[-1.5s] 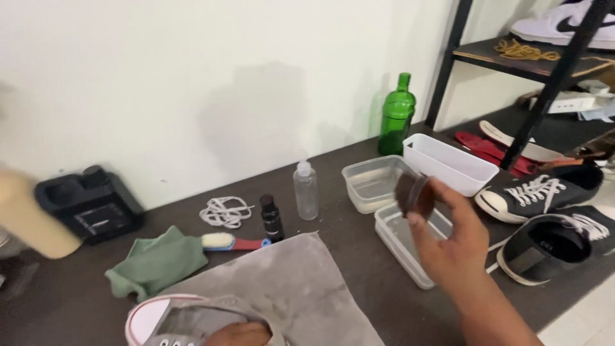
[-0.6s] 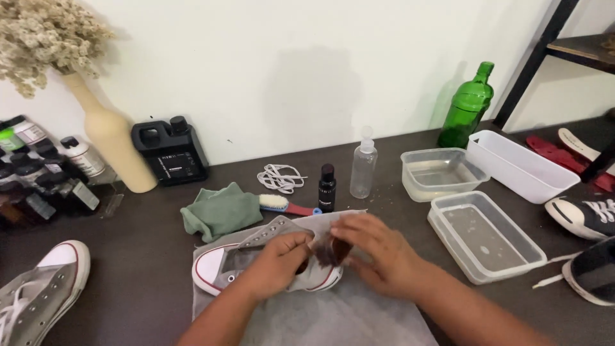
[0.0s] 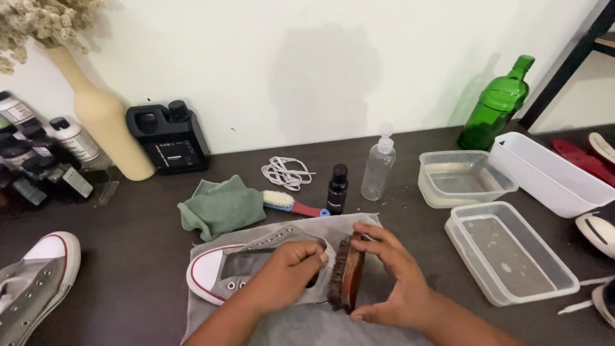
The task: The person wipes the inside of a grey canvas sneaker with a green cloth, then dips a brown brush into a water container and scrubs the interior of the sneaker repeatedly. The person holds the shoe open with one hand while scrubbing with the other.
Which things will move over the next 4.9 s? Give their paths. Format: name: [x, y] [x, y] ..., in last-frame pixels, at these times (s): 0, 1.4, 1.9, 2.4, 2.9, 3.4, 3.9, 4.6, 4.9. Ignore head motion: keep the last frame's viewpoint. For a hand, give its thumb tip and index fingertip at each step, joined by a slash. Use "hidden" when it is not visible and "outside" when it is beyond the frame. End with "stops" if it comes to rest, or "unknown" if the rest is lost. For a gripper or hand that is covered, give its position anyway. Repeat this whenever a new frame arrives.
brown wooden shoe brush: [347, 272] [348, 292] [350, 258] [346, 268] [341, 283] [351, 257] [347, 264] [349, 270] [341, 288]
left hand: [327, 255]/[313, 271] [329, 263]/[316, 272] [328, 264]/[316, 275] [324, 263]/[314, 273] [327, 265]/[315, 275] [329, 267]/[315, 280] [328, 266]/[314, 277] [327, 268]/[319, 276] [321, 261]/[320, 273]
right hand: [355, 316]/[355, 243] [347, 273]/[346, 263] [346, 303]/[347, 251] [341, 312]/[345, 253] [343, 321]/[338, 272] [335, 303]/[346, 249] [345, 313]/[344, 258] [342, 310]/[344, 256] [365, 321]/[338, 280]

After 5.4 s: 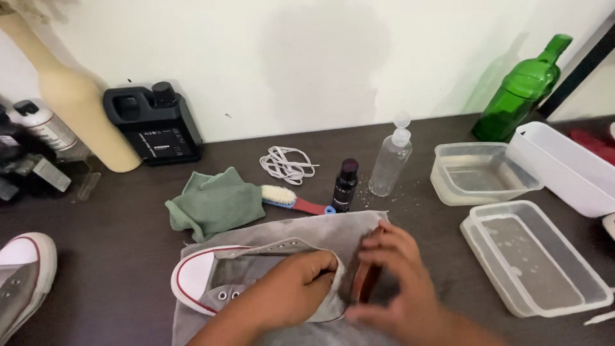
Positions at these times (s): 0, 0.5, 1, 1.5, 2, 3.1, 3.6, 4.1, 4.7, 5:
brown wooden shoe brush: [366, 271] [344, 309] [357, 266] [338, 305] [357, 263] [357, 262] [334, 297] [361, 261] [363, 275] [341, 300]
left hand: [332, 276]/[331, 285] [324, 284]/[332, 285] [333, 288]/[336, 286] [323, 294]/[322, 286] [324, 293]/[325, 287] [320, 295]/[324, 292] [323, 290]/[334, 285] [331, 296]/[326, 291] [322, 294]/[330, 287] [321, 293]/[326, 289]
right hand: [351, 322]/[362, 257] [356, 326]/[338, 313] [347, 304]/[361, 247] [342, 345]/[328, 327] [349, 293]/[352, 244] [345, 302]/[348, 246] [348, 324]/[342, 268] [348, 289]/[360, 244] [351, 323]/[354, 279] [342, 320]/[341, 312]

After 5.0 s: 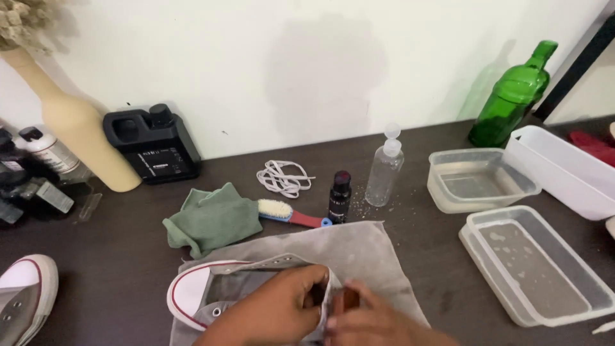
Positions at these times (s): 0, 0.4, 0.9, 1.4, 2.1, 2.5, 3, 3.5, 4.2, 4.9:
brown wooden shoe brush: [338, 312] [345, 308] [358, 285] [347, 308] [345, 307] [349, 304] [340, 313] [342, 310] [340, 308] [339, 289]
right hand: [340, 332]/[339, 324] outside/[338, 322] [340, 339]/[346, 298] [348, 303]/[354, 296] [348, 341]/[344, 302] [346, 301]/[354, 287] outside/[341, 297] [344, 314]/[342, 285] [336, 325]/[332, 321] [332, 322]/[332, 308]

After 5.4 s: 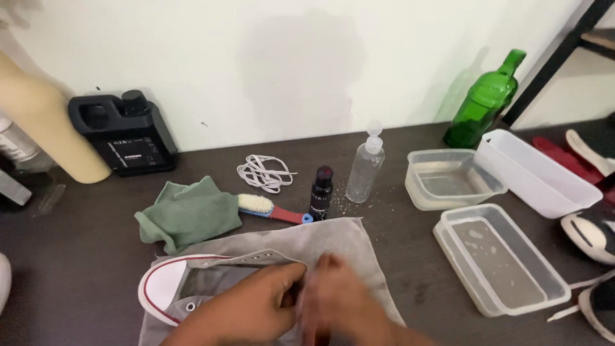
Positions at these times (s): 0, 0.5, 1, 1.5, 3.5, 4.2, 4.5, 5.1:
brown wooden shoe brush: [314, 300] [332, 283] [324, 311] [334, 284] [327, 291] [323, 285] [323, 294] [310, 303]
right hand: [314, 341]/[319, 299] [324, 302]/[328, 273] [331, 342]/[317, 329] [327, 304]/[333, 276] [316, 345]/[321, 314] [310, 335]/[314, 288] [320, 302]/[327, 296] outside/[322, 274]

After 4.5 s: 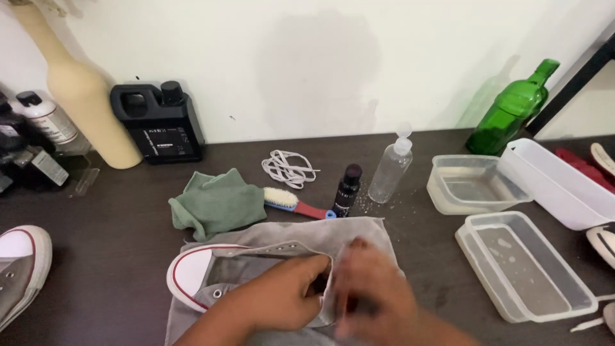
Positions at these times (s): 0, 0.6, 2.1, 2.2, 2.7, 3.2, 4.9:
brown wooden shoe brush: [345, 288] [336, 295] [351, 276] [334, 298] [357, 265] [334, 300] [342, 292]
right hand: [341, 296]/[349, 291] [336, 338]/[348, 268] [336, 291]/[346, 268] [334, 308]/[341, 296] [336, 301]/[343, 275] outside/[344, 287] [335, 320]/[331, 308]

